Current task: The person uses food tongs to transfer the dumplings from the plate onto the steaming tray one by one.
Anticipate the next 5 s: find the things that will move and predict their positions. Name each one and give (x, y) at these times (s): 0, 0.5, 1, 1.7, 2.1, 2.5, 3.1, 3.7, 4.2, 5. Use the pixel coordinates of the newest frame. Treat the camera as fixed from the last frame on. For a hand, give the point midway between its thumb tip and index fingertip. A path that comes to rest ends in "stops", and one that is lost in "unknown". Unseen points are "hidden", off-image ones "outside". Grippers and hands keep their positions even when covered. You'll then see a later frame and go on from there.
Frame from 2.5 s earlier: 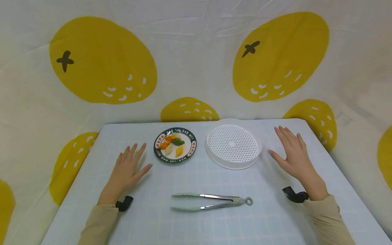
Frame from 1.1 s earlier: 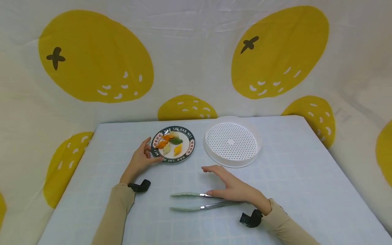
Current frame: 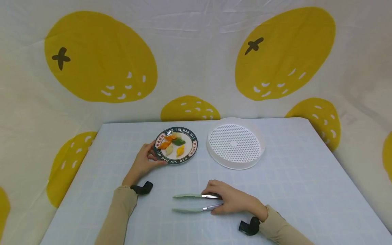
metal tongs with green tips: (211, 202) (212, 189) (208, 158) (202, 137) (198, 135) (194, 135) (195, 134) (197, 133) (199, 136) (204, 132)
right hand: (205, 207) (205, 193) (203, 161) (195, 139) (194, 141) (194, 138) (194, 136) (197, 135) (200, 138) (202, 135)

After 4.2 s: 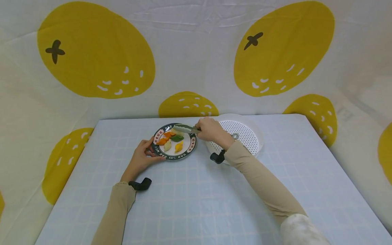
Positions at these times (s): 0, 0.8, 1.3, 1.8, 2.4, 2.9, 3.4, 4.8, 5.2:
metal tongs with green tips: (198, 131) (204, 127) (220, 124) (246, 125) (261, 131) (259, 133) (258, 134) (219, 141) (212, 144)
pale cream dumpling: (175, 130) (179, 128) (191, 122) (212, 119) (231, 124) stops
right hand: (199, 134) (201, 131) (214, 124) (240, 124) (257, 130) (255, 133) (253, 133) (211, 141) (206, 145)

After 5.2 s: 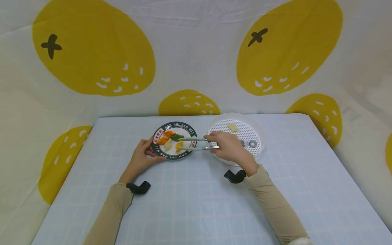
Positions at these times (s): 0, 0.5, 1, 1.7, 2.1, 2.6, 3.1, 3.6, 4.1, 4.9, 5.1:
metal tongs with green tips: (213, 144) (211, 145) (212, 145) (216, 143) (228, 139) (250, 132) (258, 135) (258, 137) (254, 134) (222, 130) (215, 130)
yellow dumpling: (179, 146) (179, 146) (179, 146) (180, 142) (189, 136) (211, 126) (222, 132) stops
right hand: (206, 145) (206, 145) (207, 145) (209, 143) (221, 138) (243, 131) (251, 134) (252, 136) (247, 133) (215, 128) (208, 129)

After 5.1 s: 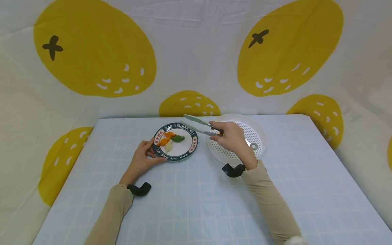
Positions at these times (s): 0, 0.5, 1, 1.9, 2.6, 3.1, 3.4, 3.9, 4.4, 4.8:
metal tongs with green tips: (216, 131) (208, 139) (205, 141) (207, 141) (224, 136) (246, 131) (264, 129) (283, 134) (287, 141) (286, 142)
green dumpling: (178, 138) (178, 138) (178, 138) (177, 139) (189, 131) (208, 124) (225, 120) (244, 125) (248, 136) (248, 138)
right hand: (209, 130) (201, 140) (199, 142) (201, 141) (216, 135) (237, 129) (256, 127) (274, 133) (279, 142) (278, 143)

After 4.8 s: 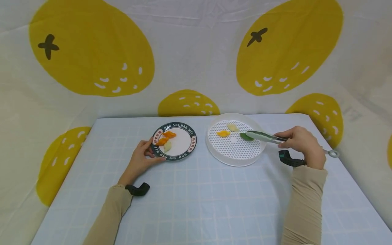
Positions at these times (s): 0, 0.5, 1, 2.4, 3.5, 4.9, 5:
metal tongs with green tips: (285, 141) (285, 138) (273, 132) (199, 125) (195, 133) (230, 134) (235, 135)
orange dumpling: (170, 135) (170, 135) (170, 135) (170, 135) (169, 135) (195, 131) (199, 131)
right hand: (277, 142) (276, 139) (265, 132) (192, 125) (191, 133) (223, 134) (228, 134)

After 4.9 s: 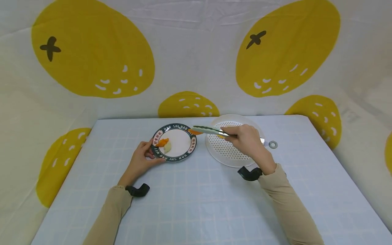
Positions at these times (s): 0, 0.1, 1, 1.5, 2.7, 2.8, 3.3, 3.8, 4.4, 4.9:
metal tongs with green tips: (230, 135) (235, 136) (257, 148) (258, 148) (225, 141) (221, 141) (200, 148) (194, 157) (196, 155) (193, 158)
orange dumpling: (195, 132) (199, 132) (222, 142) stops
right hand: (222, 135) (227, 135) (250, 146) (251, 147) (218, 141) (213, 141) (192, 148) (186, 159) (190, 156) (186, 161)

